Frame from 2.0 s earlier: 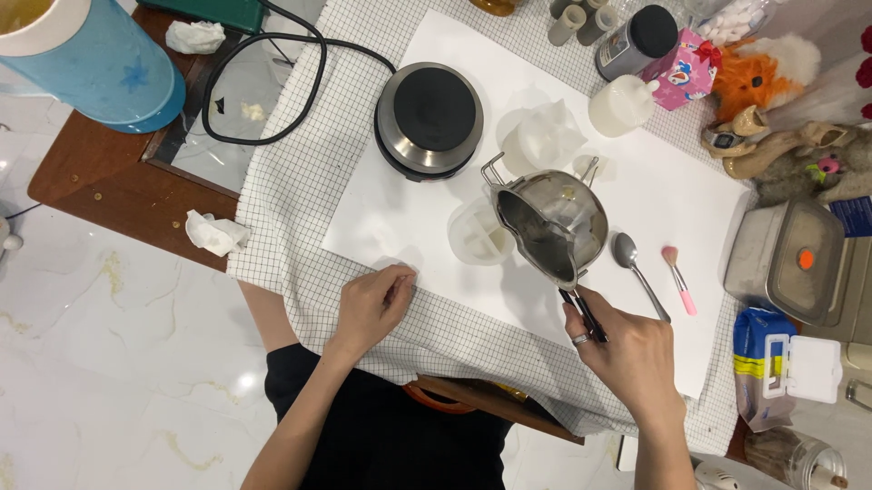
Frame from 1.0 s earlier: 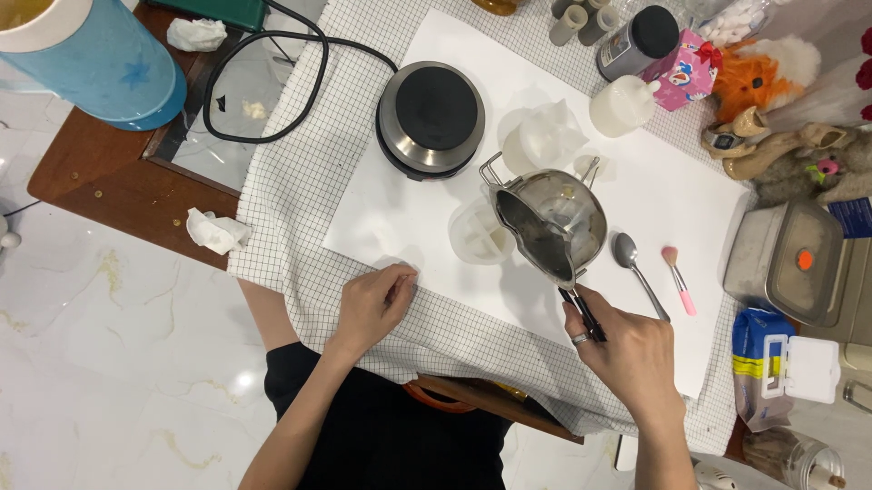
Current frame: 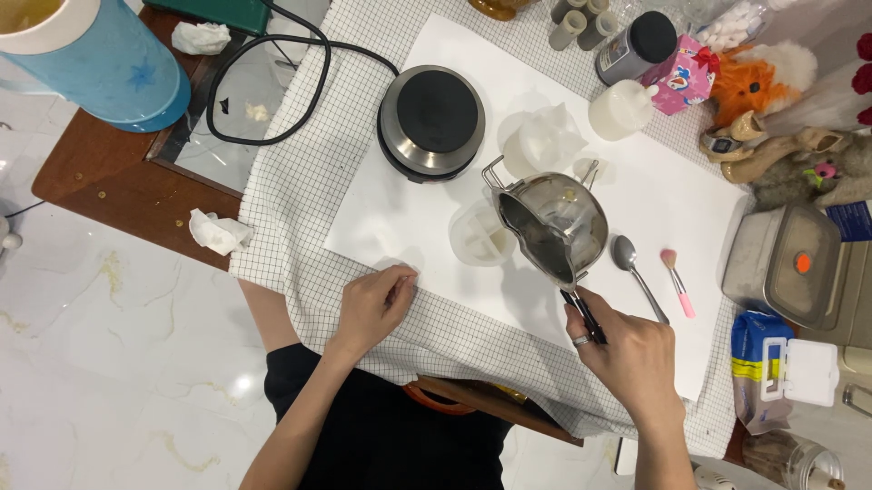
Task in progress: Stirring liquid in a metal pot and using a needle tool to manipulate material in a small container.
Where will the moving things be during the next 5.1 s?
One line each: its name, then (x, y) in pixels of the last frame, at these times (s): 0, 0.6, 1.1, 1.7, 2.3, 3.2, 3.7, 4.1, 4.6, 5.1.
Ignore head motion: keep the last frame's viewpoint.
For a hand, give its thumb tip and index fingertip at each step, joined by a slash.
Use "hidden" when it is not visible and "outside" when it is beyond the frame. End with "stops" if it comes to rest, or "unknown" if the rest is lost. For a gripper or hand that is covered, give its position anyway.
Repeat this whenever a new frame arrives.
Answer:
steel melting pot with black handle: (552, 227) (553, 227) (553, 227) (547, 229) (536, 229) stops
right hand: (575, 313)/(580, 293) (576, 313)/(582, 294) (576, 311)/(580, 293) (572, 307)/(574, 292) (562, 304)/(565, 291) (566, 302)/(565, 290) (562, 305)/(565, 304) (562, 306)/(569, 310) stops

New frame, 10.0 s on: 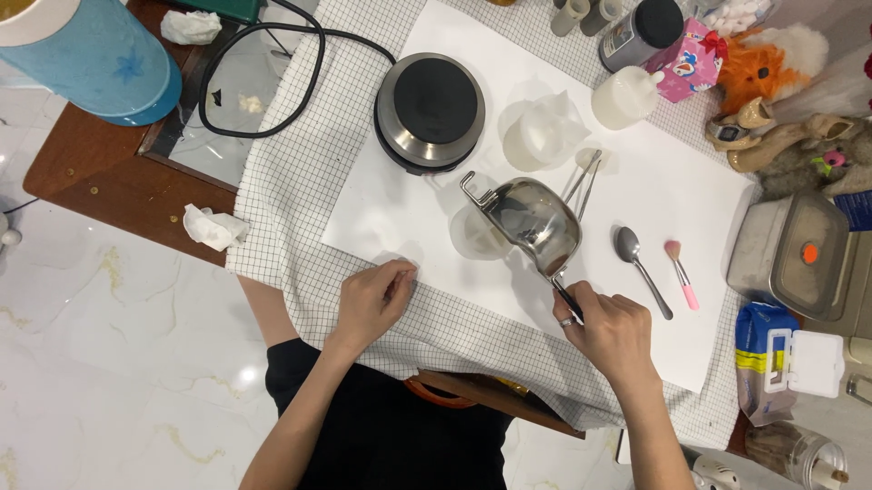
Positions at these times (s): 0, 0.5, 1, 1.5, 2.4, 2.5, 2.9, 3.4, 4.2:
left hand: (407, 273)/(414, 274) (407, 274)/(414, 274) (407, 274)/(414, 275) (405, 273)/(412, 273) (422, 382)/(426, 392) (440, 430)/(445, 445) (327, 394)/(338, 389) (316, 408)/(298, 424) (319, 407)/(297, 420)
right hand: (564, 300)/(576, 307) (560, 292)/(576, 306) (559, 292)/(573, 305) (559, 293)/(575, 305) (558, 290)/(576, 298) (559, 288)/(577, 294) (560, 284)/(578, 291) (560, 284)/(580, 293) (554, 281)/(572, 290)

